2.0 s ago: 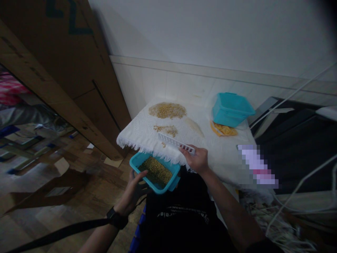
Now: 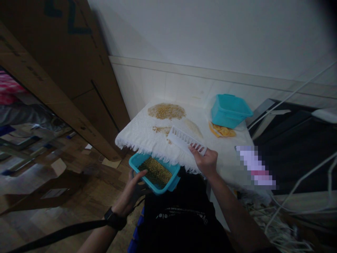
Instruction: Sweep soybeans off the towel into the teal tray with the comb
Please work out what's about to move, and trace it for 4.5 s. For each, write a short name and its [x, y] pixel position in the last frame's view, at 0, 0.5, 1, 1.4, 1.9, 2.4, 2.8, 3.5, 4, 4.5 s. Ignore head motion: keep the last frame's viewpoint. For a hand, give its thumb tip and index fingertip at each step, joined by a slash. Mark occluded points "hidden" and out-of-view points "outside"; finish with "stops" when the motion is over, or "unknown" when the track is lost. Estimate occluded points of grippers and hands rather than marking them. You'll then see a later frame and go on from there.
white plastic comb: [187, 141] [184, 141] [181, 141] [178, 145] [174, 150] [181, 137] [186, 130] [190, 134] [190, 137] [189, 138]
right hand: [190, 147]/[189, 149] [187, 146]/[186, 147] [183, 146]/[182, 148] [181, 149]/[180, 151] [177, 154]/[175, 156] [184, 139]/[184, 142] [190, 132]/[192, 132] [194, 136]/[195, 136] [193, 139]/[195, 140] [193, 140]/[194, 141]

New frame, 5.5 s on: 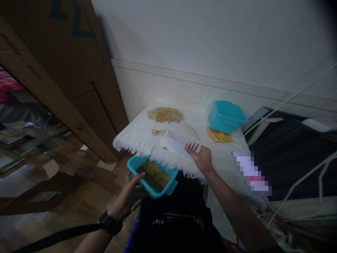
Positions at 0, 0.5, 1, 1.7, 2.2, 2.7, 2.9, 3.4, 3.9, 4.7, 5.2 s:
white plastic comb: [181, 143] [184, 146] [186, 148] [184, 138] [182, 135] [178, 139] [178, 142] [180, 143] [178, 146] [177, 144] [182, 138]
right hand: [184, 146]/[185, 147] [187, 150]/[188, 152] [188, 152]/[189, 155] [186, 143]/[187, 144] [184, 139]/[185, 141] [179, 141]/[181, 146] [181, 143]/[181, 146] [182, 146]/[183, 148] [181, 150]/[181, 151] [180, 149]/[179, 149] [184, 142]/[185, 144]

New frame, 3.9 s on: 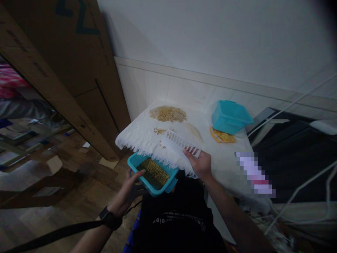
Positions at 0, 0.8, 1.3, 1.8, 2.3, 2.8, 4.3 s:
white plastic comb: [180, 145] [180, 143] [184, 137] [176, 140] [177, 141] [177, 143] [170, 143]
right hand: [183, 149]/[183, 150] [182, 148]/[181, 149] [187, 141]/[187, 143] [178, 144]/[177, 147] [179, 145]/[179, 146] [179, 147]/[179, 149] [173, 148]/[172, 149]

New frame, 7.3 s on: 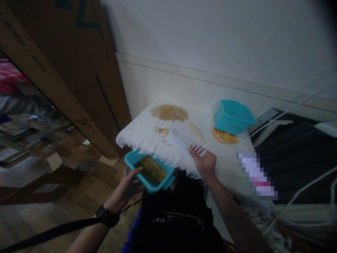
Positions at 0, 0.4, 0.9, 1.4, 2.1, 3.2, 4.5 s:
white plastic comb: [186, 143] [184, 145] [177, 144] [180, 136] [175, 136] [165, 146] [197, 138]
right hand: [188, 147]/[188, 149] [186, 150]/[186, 151] [181, 150]/[179, 151] [182, 142]/[181, 143] [177, 140]/[176, 142] [168, 151]/[166, 152] [201, 140]/[201, 142]

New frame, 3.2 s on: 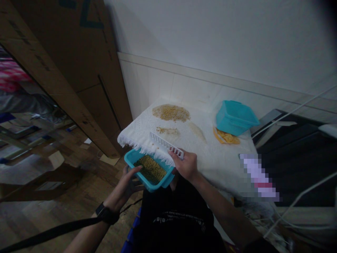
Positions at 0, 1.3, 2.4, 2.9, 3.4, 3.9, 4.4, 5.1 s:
white plastic comb: [166, 146] [199, 138] [195, 131] [186, 123] [181, 122] [168, 124] [160, 122] [156, 128]
small cluster of soybeans: [167, 131] [167, 131] [167, 131] [167, 131] [167, 131] [162, 131] [157, 133] [154, 135]
left hand: [143, 166]/[136, 161] [144, 166]/[138, 163] [143, 166]/[137, 163] [143, 166]/[137, 162] [141, 166]/[135, 162] [141, 165]/[133, 162] [140, 165]/[133, 162] [137, 163]/[129, 161]
right hand: [169, 151]/[167, 152] [202, 140]/[203, 143] [197, 134]/[198, 136] [188, 128]/[188, 131] [182, 127]/[182, 132] [171, 130]/[170, 133] [164, 128]/[164, 129] [160, 134]/[159, 136]

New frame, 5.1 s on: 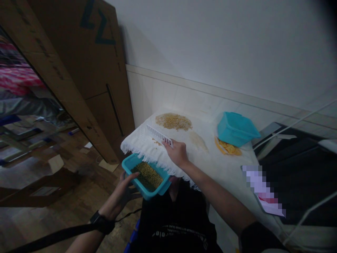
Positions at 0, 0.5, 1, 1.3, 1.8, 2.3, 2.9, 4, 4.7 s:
teal plastic tray: [146, 176] [146, 175] [144, 174] [142, 172] [140, 170] stops
white plastic comb: [160, 136] [160, 138] [159, 139] [156, 140] [154, 144] [164, 133] [160, 136] [171, 152] [161, 152]
left hand: [140, 171]/[132, 168] [139, 171]/[131, 168] [137, 170]/[130, 167] [136, 168]/[131, 165] stops
right hand: [163, 142]/[162, 144] [164, 144]/[163, 145] [163, 145]/[162, 146] [161, 145]/[160, 147] [158, 149]/[157, 150] [166, 139]/[166, 141] [162, 142]/[162, 144] [174, 157]/[172, 160] [164, 157]/[162, 159]

